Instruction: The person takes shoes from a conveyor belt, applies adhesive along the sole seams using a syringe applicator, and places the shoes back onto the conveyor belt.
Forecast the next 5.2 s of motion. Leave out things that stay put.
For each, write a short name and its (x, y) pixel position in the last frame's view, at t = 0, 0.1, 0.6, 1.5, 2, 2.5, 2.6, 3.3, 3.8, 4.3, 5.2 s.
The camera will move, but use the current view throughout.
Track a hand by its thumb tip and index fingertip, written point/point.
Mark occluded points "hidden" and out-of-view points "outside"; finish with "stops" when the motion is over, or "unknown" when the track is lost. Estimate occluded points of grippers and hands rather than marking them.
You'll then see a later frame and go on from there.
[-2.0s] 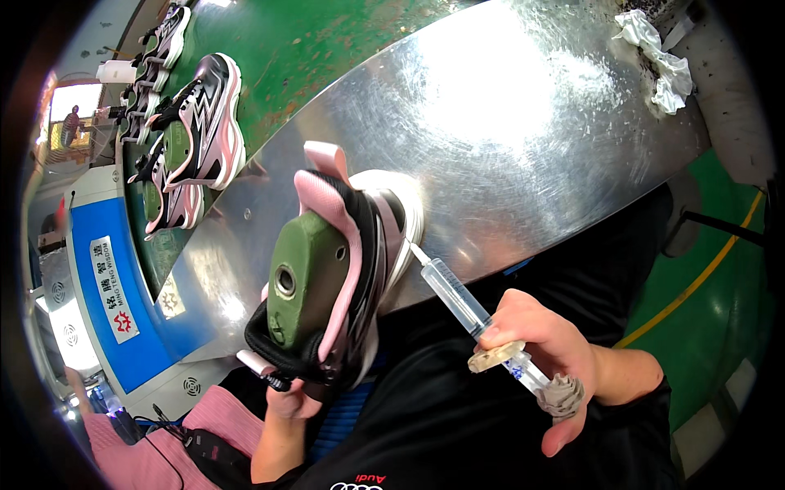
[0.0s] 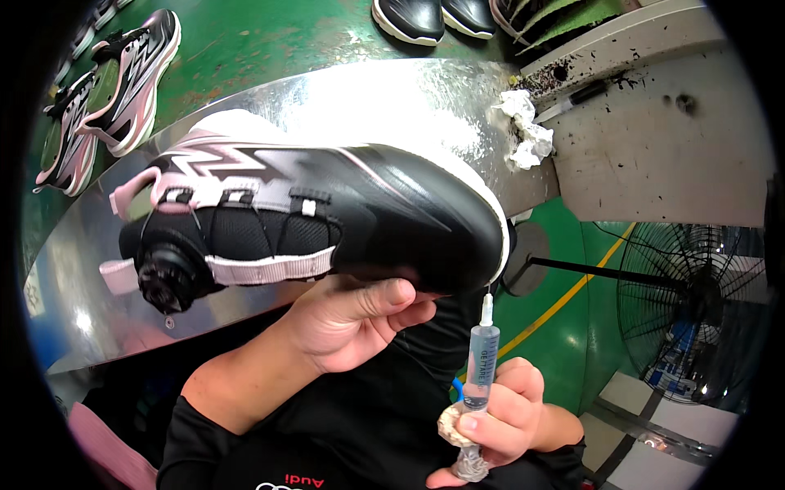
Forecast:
clear adhesive syringe: (478, 382) (473, 378) (462, 374) (457, 164) (441, 187) (454, 159) (458, 159) (470, 212) (490, 176) (440, 234) (383, 210)
black and pink sneaker: (313, 220) (309, 213) (314, 204) (310, 88) outside stops
black and pink sneaker: (133, 83) (133, 83) (133, 83) (133, 83) (133, 83) (152, 103) (163, 129) (206, 180) (182, 181) (139, 224) (138, 210)
left hand: (400, 290)/(416, 265) (397, 284)/(428, 256) (393, 272)/(437, 246) (278, 154)/(300, 120) (138, 139)/(120, 123) (112, 157)/(98, 109) (135, 225)/(109, 152) (180, 83)/(182, 102) (150, 154)/(191, 70) (176, 274)/(173, 107) (151, 239)/(168, 103)
right hand: (426, 476)/(457, 425) (417, 462)/(449, 419) (414, 437)/(436, 404) (407, 224)/(455, 157) (400, 223)/(450, 154) (402, 221)/(453, 156) (406, 223)/(457, 155) (453, 268)/(468, 179) (653, 334)/(514, 158) unknown

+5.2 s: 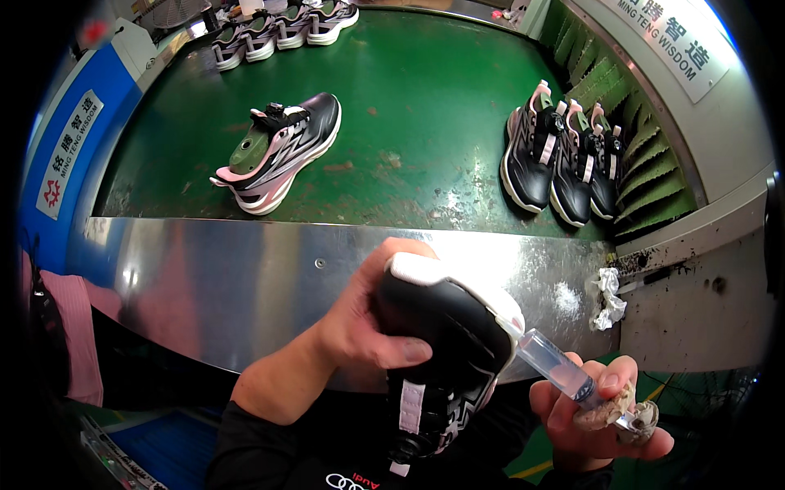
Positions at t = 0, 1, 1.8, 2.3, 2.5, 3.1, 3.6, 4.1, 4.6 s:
clear adhesive syringe: (577, 383) (528, 388) (512, 426) (507, 426) (507, 422) (490, 405) (479, 417) (480, 440) (522, 484)
black and pink sneaker: (448, 349) (436, 304) (417, 314) (412, 322) (389, 324) (346, 331) (362, 358) (395, 361) (430, 372)
left hand: (425, 357)/(433, 257) (364, 242)/(419, 220) (364, 211)/(406, 208) (362, 216)/(399, 209) (333, 214)/(354, 210) (250, 295)/(267, 284) (272, 412)/(282, 372) (342, 455)/(358, 402) (418, 453)/(449, 420)
right hand: (669, 436)/(608, 386) (601, 448)/(539, 388) (573, 478)/(529, 433) (562, 480)/(522, 435) (557, 480)/(521, 429) (526, 481)/(500, 414) outside/(486, 425) outside/(488, 441) outside

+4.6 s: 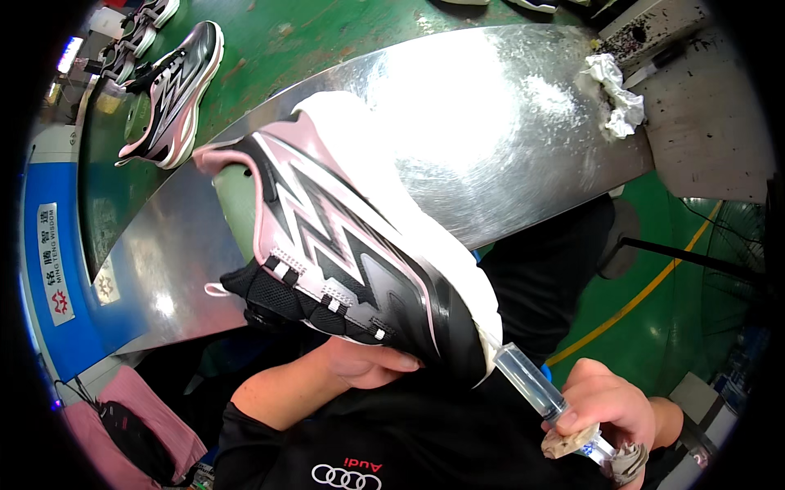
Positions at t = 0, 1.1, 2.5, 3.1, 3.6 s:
clear adhesive syringe: (552, 407) (587, 380) (637, 349) (573, 225) (588, 158)
black and pink sneaker: (356, 245) (451, 204) (377, 215) outside outside
left hand: (407, 366)/(437, 307) (517, 278)/(532, 251) (461, 329)/(496, 285) (367, 57)/(386, 54) (148, 181)/(133, 166)
right hand: outside/(556, 427) (534, 478)/(570, 418) (533, 435)/(627, 381) (527, 330)/(571, 239) (579, 241)/(578, 169)

